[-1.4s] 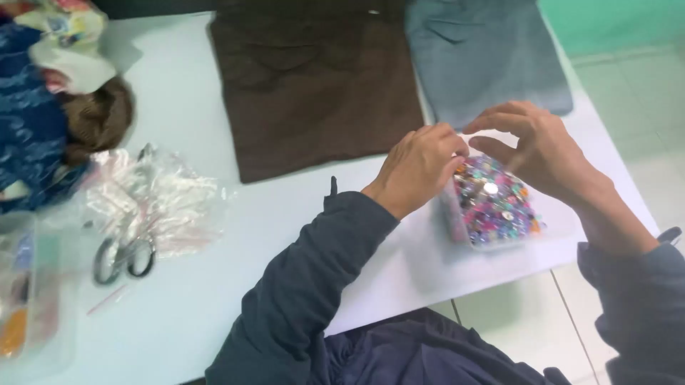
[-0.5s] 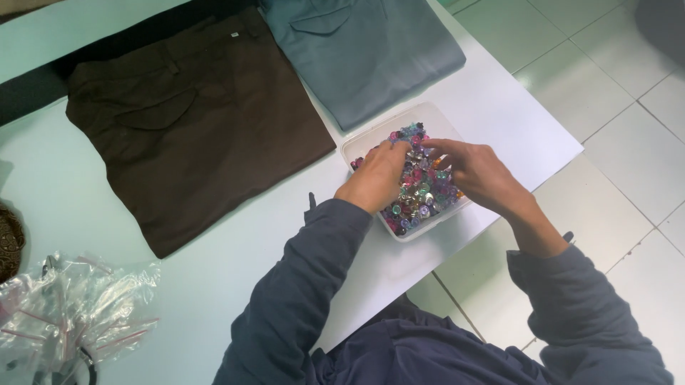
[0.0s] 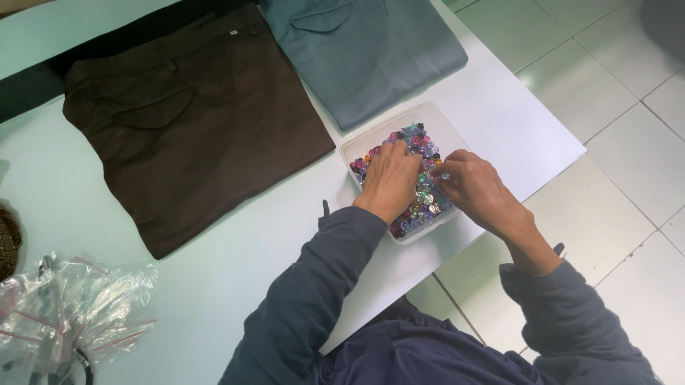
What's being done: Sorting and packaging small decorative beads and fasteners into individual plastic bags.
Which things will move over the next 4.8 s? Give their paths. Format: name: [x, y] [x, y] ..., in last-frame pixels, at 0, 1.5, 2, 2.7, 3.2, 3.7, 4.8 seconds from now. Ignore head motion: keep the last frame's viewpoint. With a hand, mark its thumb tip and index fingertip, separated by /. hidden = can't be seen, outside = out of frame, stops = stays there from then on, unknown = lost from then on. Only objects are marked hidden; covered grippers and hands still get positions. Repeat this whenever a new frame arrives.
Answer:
left hand: [410, 175]/[416, 171] [317, 217]/[327, 209] [413, 187]/[417, 184] [367, 209]/[374, 198] [309, 252]/[304, 234] [315, 243]/[314, 225] [385, 179]/[391, 175]
right hand: [441, 183]/[434, 176] [344, 248]/[337, 239] [431, 180]/[430, 177] [384, 196]/[376, 190] [325, 231]/[318, 227] [324, 243]/[315, 236] [401, 172]/[405, 170]

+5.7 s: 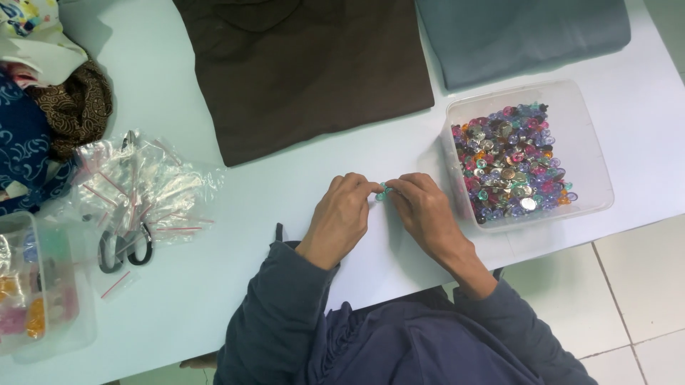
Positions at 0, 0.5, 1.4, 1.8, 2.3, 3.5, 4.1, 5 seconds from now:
left hand: [359, 198]/[379, 193] [435, 188]/[445, 180] [432, 189]/[449, 174] [371, 221]/[374, 213] [393, 213]/[393, 210] [352, 206]/[368, 200] [371, 190]/[383, 181] [470, 154]/[465, 153]
right hand: [395, 191]/[389, 184] [471, 184]/[467, 173] [459, 171]/[462, 163] [396, 204]/[394, 196] [406, 210]/[399, 202] [385, 201]/[378, 190] [397, 197]/[392, 186] [475, 147]/[481, 144]

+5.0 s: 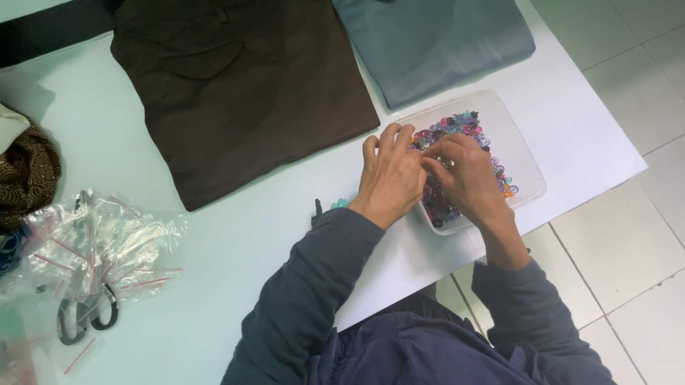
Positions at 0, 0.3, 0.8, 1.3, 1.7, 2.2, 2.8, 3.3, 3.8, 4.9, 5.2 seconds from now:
translucent teal button: hidden [386, 182] [335, 210] hidden hidden hidden hidden hidden hidden hidden hidden
translucent teal button: hidden hidden hidden hidden hidden [430, 193] [339, 215] hidden hidden hidden hidden
left hand: [417, 167]/[414, 166] [383, 191]/[384, 180] [329, 219]/[331, 209] [417, 189]/[415, 182] [450, 185]/[450, 182] [420, 196]/[422, 188] [328, 221]/[332, 214] [457, 190]/[455, 187] [454, 188]/[457, 181] [448, 183]/[451, 175] [361, 208]/[373, 198]
right hand: [422, 159]/[427, 155] [392, 185]/[392, 175] [344, 213]/[337, 205] [426, 185]/[425, 176] [470, 185]/[472, 182] [432, 196]/[435, 189] [346, 214]/[343, 207] [477, 177]/[475, 170] [475, 179]/[476, 177] [456, 180]/[463, 172] [380, 211]/[380, 196]

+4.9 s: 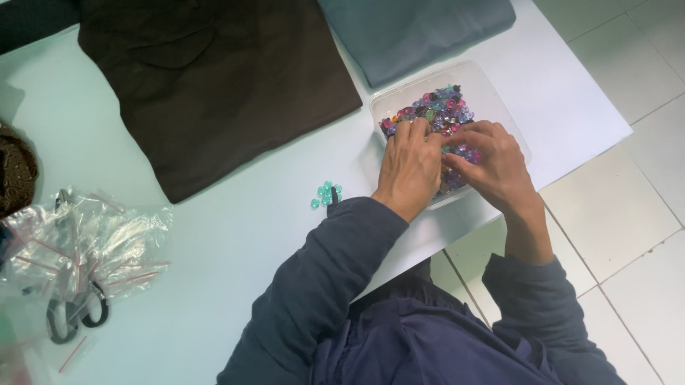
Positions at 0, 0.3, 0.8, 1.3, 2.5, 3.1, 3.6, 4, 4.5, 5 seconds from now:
translucent teal button: hidden [362, 182] [313, 196] hidden hidden hidden hidden hidden hidden hidden
left hand: [432, 157]/[434, 149] [343, 186]/[354, 175] [299, 203]/[308, 193] [390, 175]/[393, 162] [337, 200]/[354, 190] [321, 191]/[331, 177] [435, 176]/[435, 184] [433, 179]/[427, 187] [407, 178]/[423, 161] [304, 226]/[298, 186]
right hand: [440, 153]/[446, 145] [362, 188]/[361, 173] [320, 197]/[317, 188] [435, 158]/[435, 148] [363, 199]/[359, 188] [359, 199]/[354, 187] [447, 177]/[450, 172] [447, 180]/[444, 170] [426, 162]/[431, 151] [325, 198]/[320, 189]

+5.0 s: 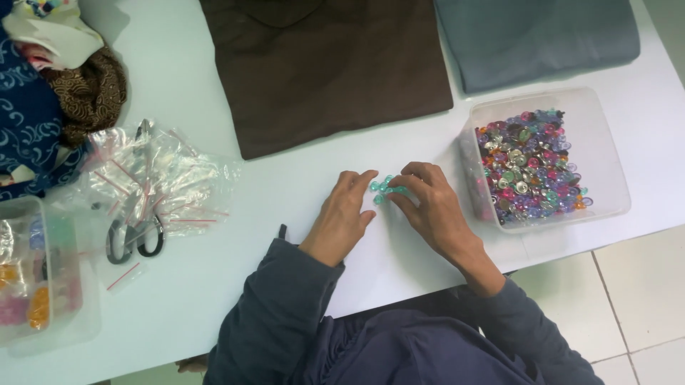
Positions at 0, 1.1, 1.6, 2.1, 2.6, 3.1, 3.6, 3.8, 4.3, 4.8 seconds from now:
small clear zip bag with red seal: hidden [196, 220] [205, 214] [232, 231] [334, 199] [350, 195] [354, 198] [357, 211] [362, 202] [358, 201]
left hand: [368, 215]/[373, 174] [193, 228]/[176, 209] [185, 228]/[175, 206] [245, 236]/[220, 206] [343, 201]/[336, 204] [358, 191]/[350, 204] [360, 196]/[345, 209] [365, 203]/[350, 211] stops
right hand: [396, 193]/[393, 183] [224, 218]/[216, 195] [230, 224]/[235, 204] [259, 231]/[258, 228] [359, 210]/[352, 199] [358, 211]/[366, 195] [366, 204]/[365, 199] [381, 194]/[377, 186] [370, 211]/[375, 200] [368, 214]/[375, 203]

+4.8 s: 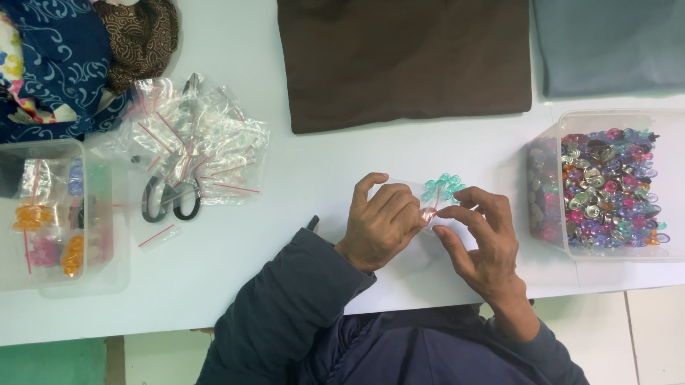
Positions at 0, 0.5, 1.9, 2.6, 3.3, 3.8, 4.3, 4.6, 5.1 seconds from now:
small clear zip bag with red seal: [426, 209] [427, 204] [435, 203] [434, 204] [429, 200] [417, 204] [416, 198] [428, 202] [429, 198]
left hand: [434, 208]/[413, 221] [430, 204]/[411, 222] [454, 225]/[441, 178] [447, 227]/[444, 176] [444, 222]/[437, 172] [446, 227]/[418, 172] [434, 213]/[431, 170] [447, 225]/[442, 174] [438, 221]/[433, 176]
right hand: [435, 225]/[443, 214] [440, 225]/[445, 209] [481, 203]/[472, 197] [465, 197]/[470, 181] [466, 197]/[474, 187] [465, 182]/[463, 173] [475, 197]/[472, 191] [464, 206]/[461, 190] [468, 194]/[465, 181]

